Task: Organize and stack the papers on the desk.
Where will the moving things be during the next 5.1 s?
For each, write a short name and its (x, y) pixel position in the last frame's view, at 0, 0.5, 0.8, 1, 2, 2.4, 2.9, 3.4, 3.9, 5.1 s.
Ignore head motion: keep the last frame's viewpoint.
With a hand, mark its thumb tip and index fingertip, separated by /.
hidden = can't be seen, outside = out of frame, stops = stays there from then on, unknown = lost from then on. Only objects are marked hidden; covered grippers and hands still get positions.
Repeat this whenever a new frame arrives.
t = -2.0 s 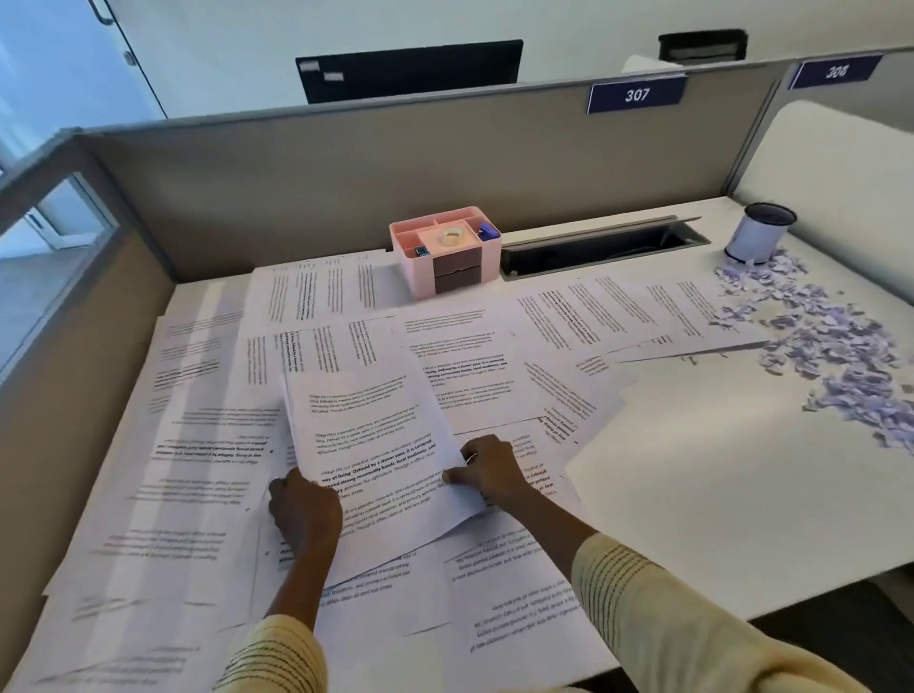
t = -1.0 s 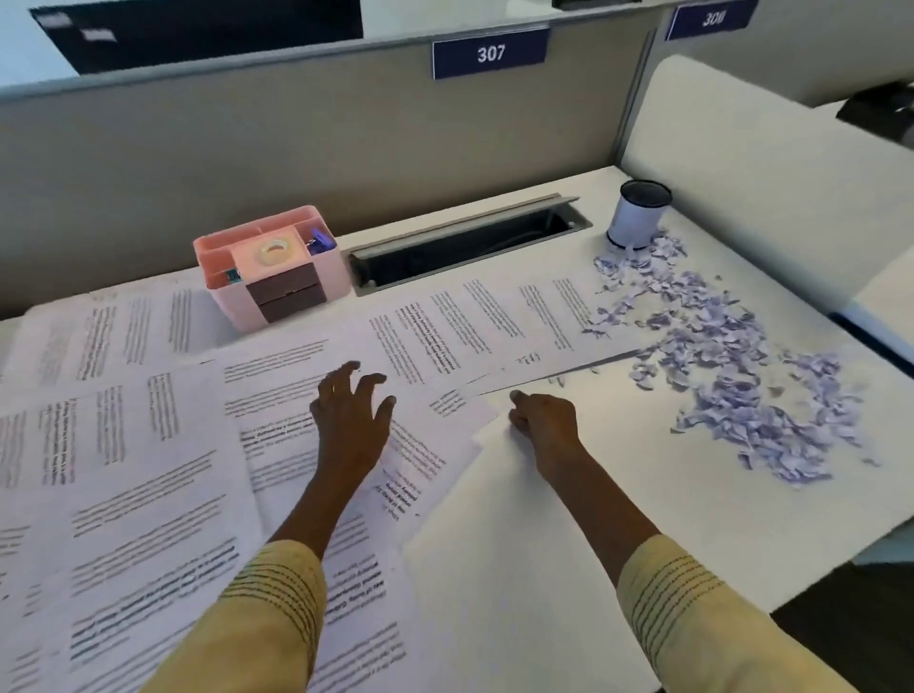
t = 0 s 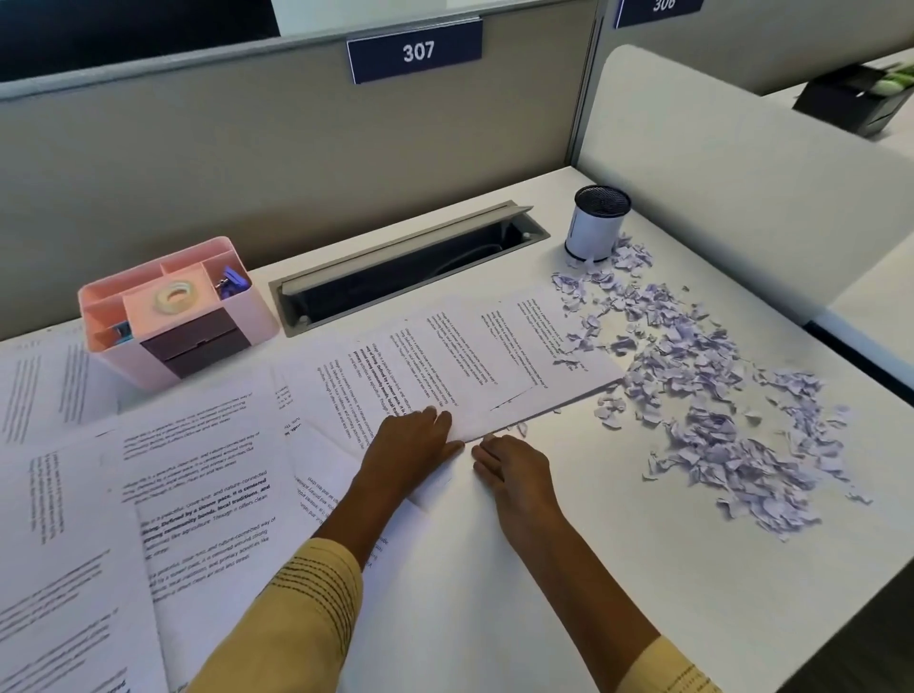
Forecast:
bunch of printed sheets: (450, 357) (466, 368) (490, 366) (501, 354) (400, 343) (345, 485) (301, 395) (242, 381) (205, 404) (314, 370)
left hand: (446, 464)/(428, 445) (467, 448)/(464, 431) (450, 403)/(453, 383) (357, 345)/(312, 317) (156, 406)/(218, 416) (124, 493)/(211, 472) (155, 531)/(151, 419) (58, 519)/(86, 469) (62, 533)/(61, 532) (19, 664)/(13, 641)
right hand: (482, 448)/(481, 441) (478, 389)/(481, 408) (498, 394)/(511, 384) (506, 374)/(512, 366) (438, 350)/(421, 347) (369, 451)/(367, 446) (322, 441)/(326, 432) (289, 451)/(295, 405) (257, 486)/(266, 436) (361, 365)/(379, 337)

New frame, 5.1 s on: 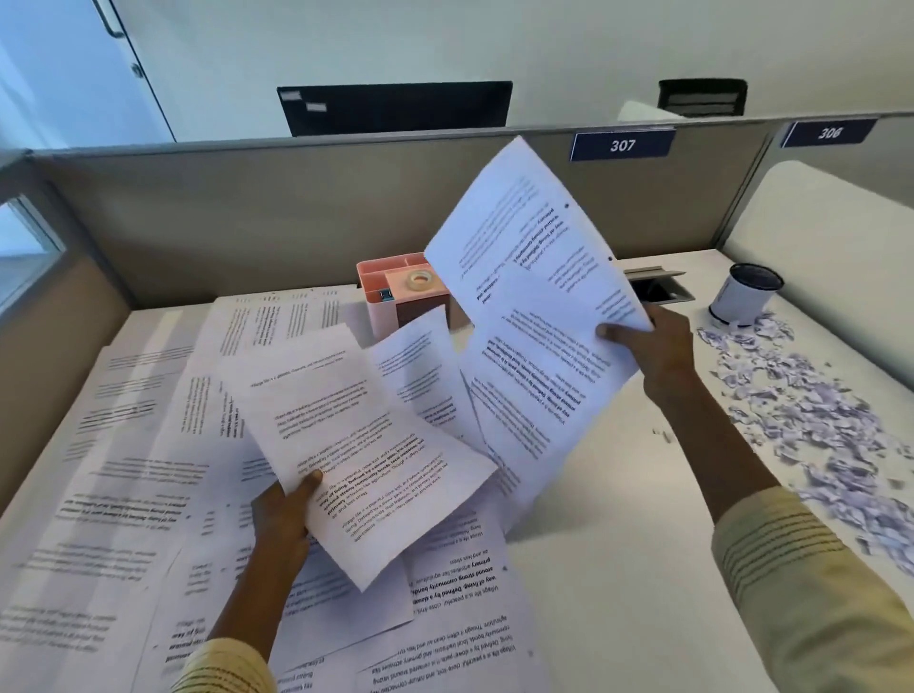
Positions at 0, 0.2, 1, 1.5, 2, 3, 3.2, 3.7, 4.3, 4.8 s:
bunch of printed sheets: (528, 343) (533, 279) (394, 444) (387, 468) (362, 444) (300, 353) (281, 411) (319, 535) (317, 524) (333, 382)
left hand: (323, 475)/(312, 464) (328, 485)/(319, 474) (321, 481)/(346, 481) (310, 504)/(300, 485) (273, 415)/(269, 422) (222, 383)/(233, 382) (176, 413)/(184, 404) (242, 527)/(220, 528) (240, 519)/(228, 504) (276, 430)/(272, 412)
right hand: (597, 333)/(611, 318) (613, 277)/(631, 268) (477, 438)/(490, 443) (491, 435)/(498, 420) (515, 370)/(487, 375) (349, 345)/(428, 261) (353, 392)/(358, 386) (351, 491)/(379, 496) (345, 498)/(363, 481) (392, 404)/(402, 374)

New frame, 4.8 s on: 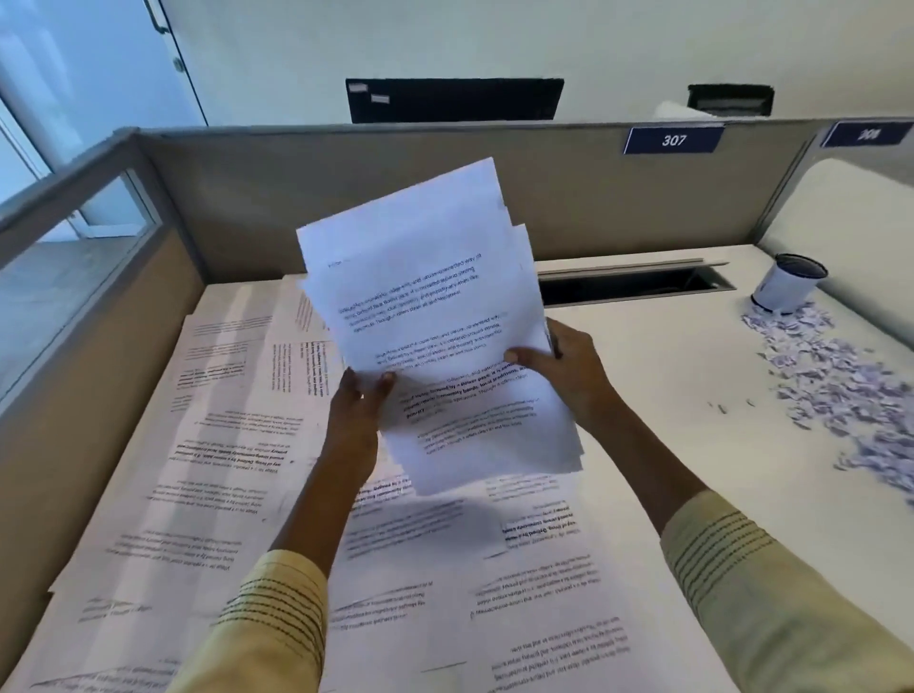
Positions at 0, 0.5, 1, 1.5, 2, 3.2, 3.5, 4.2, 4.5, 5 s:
bunch of printed sheets: (443, 336) (591, 318) (652, 359) (693, 359) (776, 422) (613, 430) stops
printed paper sheets: (414, 522) (414, 522) (414, 522) (414, 522) (414, 522) (420, 475) (414, 487) (404, 483) (411, 487) (408, 520)
bunch of printed sheets: (543, 579) (543, 579) (543, 579) (543, 579) (543, 579) (527, 595) (525, 554) (561, 494) (527, 361) (479, 447)
left hand: (395, 376)/(387, 361) (459, 358)/(448, 343) (475, 378)/(469, 361) (483, 385)/(492, 389) (581, 449)/(569, 431) (389, 532)/(319, 517) (392, 544)/(327, 501) (389, 543)/(330, 499) (379, 542)/(325, 490) (330, 495)/(333, 481)
right hand: (507, 352)/(513, 326) (573, 352)/(572, 335) (582, 380)/(582, 362) (609, 381)/(610, 376) (687, 432)/(687, 433) (519, 508)/(554, 470) (515, 484)/(554, 456) (521, 392)/(529, 378) (506, 308)/(477, 313) (404, 465)/(406, 466)

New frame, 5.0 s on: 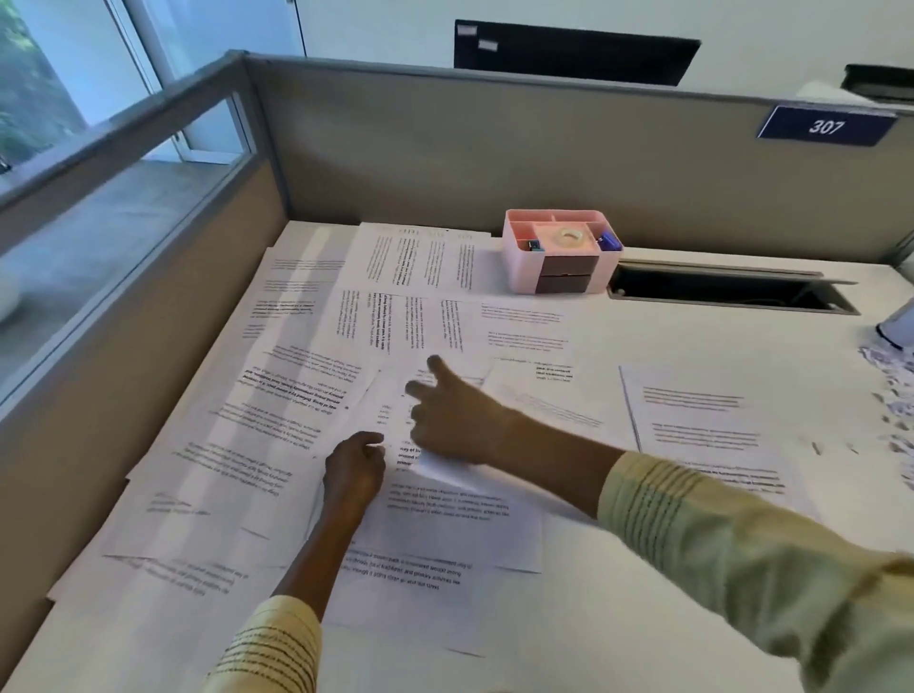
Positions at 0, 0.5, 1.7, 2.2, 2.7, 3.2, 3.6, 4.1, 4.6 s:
printed paper sheets: (450, 493) (406, 427) (418, 392) (426, 389) (423, 372) (411, 275) (404, 232) hidden hidden
bunch of printed sheets: (536, 436) (489, 478) (457, 492) (469, 486) (506, 425) (513, 330) (502, 298) (482, 348) (512, 341)
left hand: (376, 450)/(381, 437) (410, 455)/(354, 425) (420, 455)/(384, 427) (417, 450)/(399, 428) (389, 409)/(375, 381) (423, 336)/(421, 317) (440, 337)/(423, 312) (438, 366)/(428, 347) (438, 369)/(430, 346)
right hand: (453, 437)/(456, 439) (516, 412)/(541, 382) (517, 446)/(551, 445) (508, 436)/(527, 429) (546, 396)/(557, 372) (582, 314)/(582, 282) (560, 318)/(562, 289) (537, 354)/(541, 326) (561, 348)/(563, 340)

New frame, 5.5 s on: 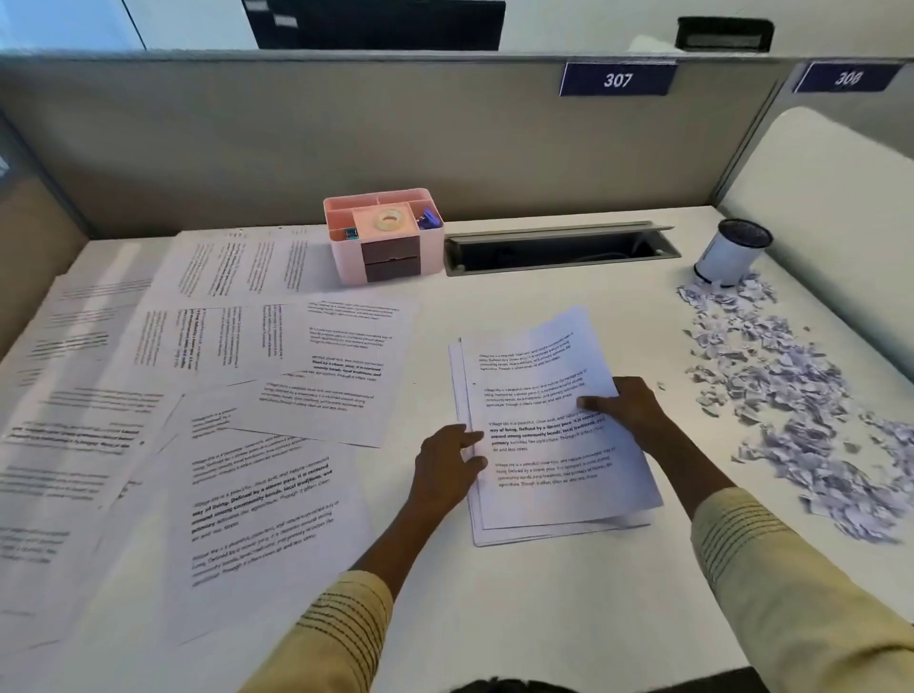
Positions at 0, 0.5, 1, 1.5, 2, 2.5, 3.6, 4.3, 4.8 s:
printed paper sheets: (314, 400) (314, 400) (314, 400) (350, 374) (344, 427) (340, 443) (272, 500) (242, 510) (242, 510)
printed paper sheet: (57, 464) (57, 464) (57, 464) (57, 464) (57, 464) (49, 468) (85, 452) (140, 444) (248, 465)
left hand: (485, 458)/(475, 431) (501, 470)/(479, 444) (443, 466)/(433, 442) (244, 500)/(212, 463) (221, 515)/(196, 472) (128, 506)/(135, 478) (116, 511)/(80, 459) (126, 510)/(123, 476) (159, 538)/(177, 520)
right hand: (575, 403)/(585, 402) (588, 419)/(615, 389) (501, 408)/(503, 391) (324, 465)/(343, 410) (297, 545)/(317, 526) (259, 562)/(298, 489) (289, 602)/(262, 545) (293, 598)/(265, 541) (369, 484)/(336, 482)

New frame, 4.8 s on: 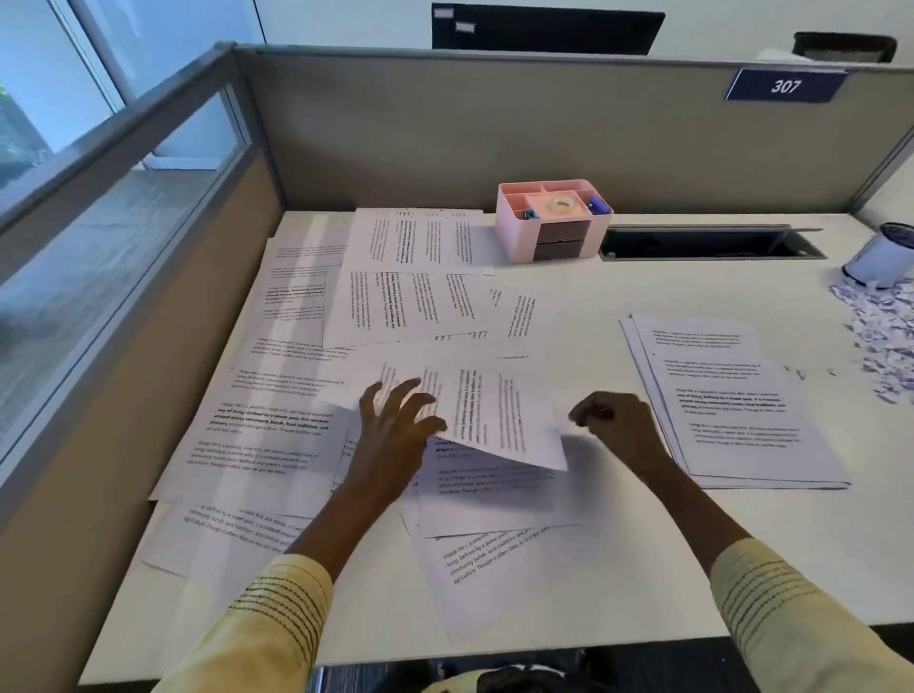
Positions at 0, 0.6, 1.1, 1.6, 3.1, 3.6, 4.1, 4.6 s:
printed paper sheets: (493, 486) (530, 441) (508, 449) (513, 444) (493, 294) (491, 312) (529, 296) (716, 348)
printed paper sheet: (450, 407) (453, 439) (461, 441) (463, 439) hidden hidden hidden hidden
left hand: (413, 451)/(433, 435) (387, 472)/(358, 437) (418, 443)/(368, 443) (434, 453)/(424, 452) (438, 309)/(421, 288) (423, 335)/(414, 314) (449, 353)/(454, 338) (626, 369)/(615, 348)
right hand: (591, 424)/(571, 417) (522, 445)/(569, 400) (521, 442)/(558, 422) (523, 464)/(550, 405) (559, 296)/(554, 278) (535, 335)/(534, 310) (564, 332)/(571, 325) (732, 357)/(745, 349)

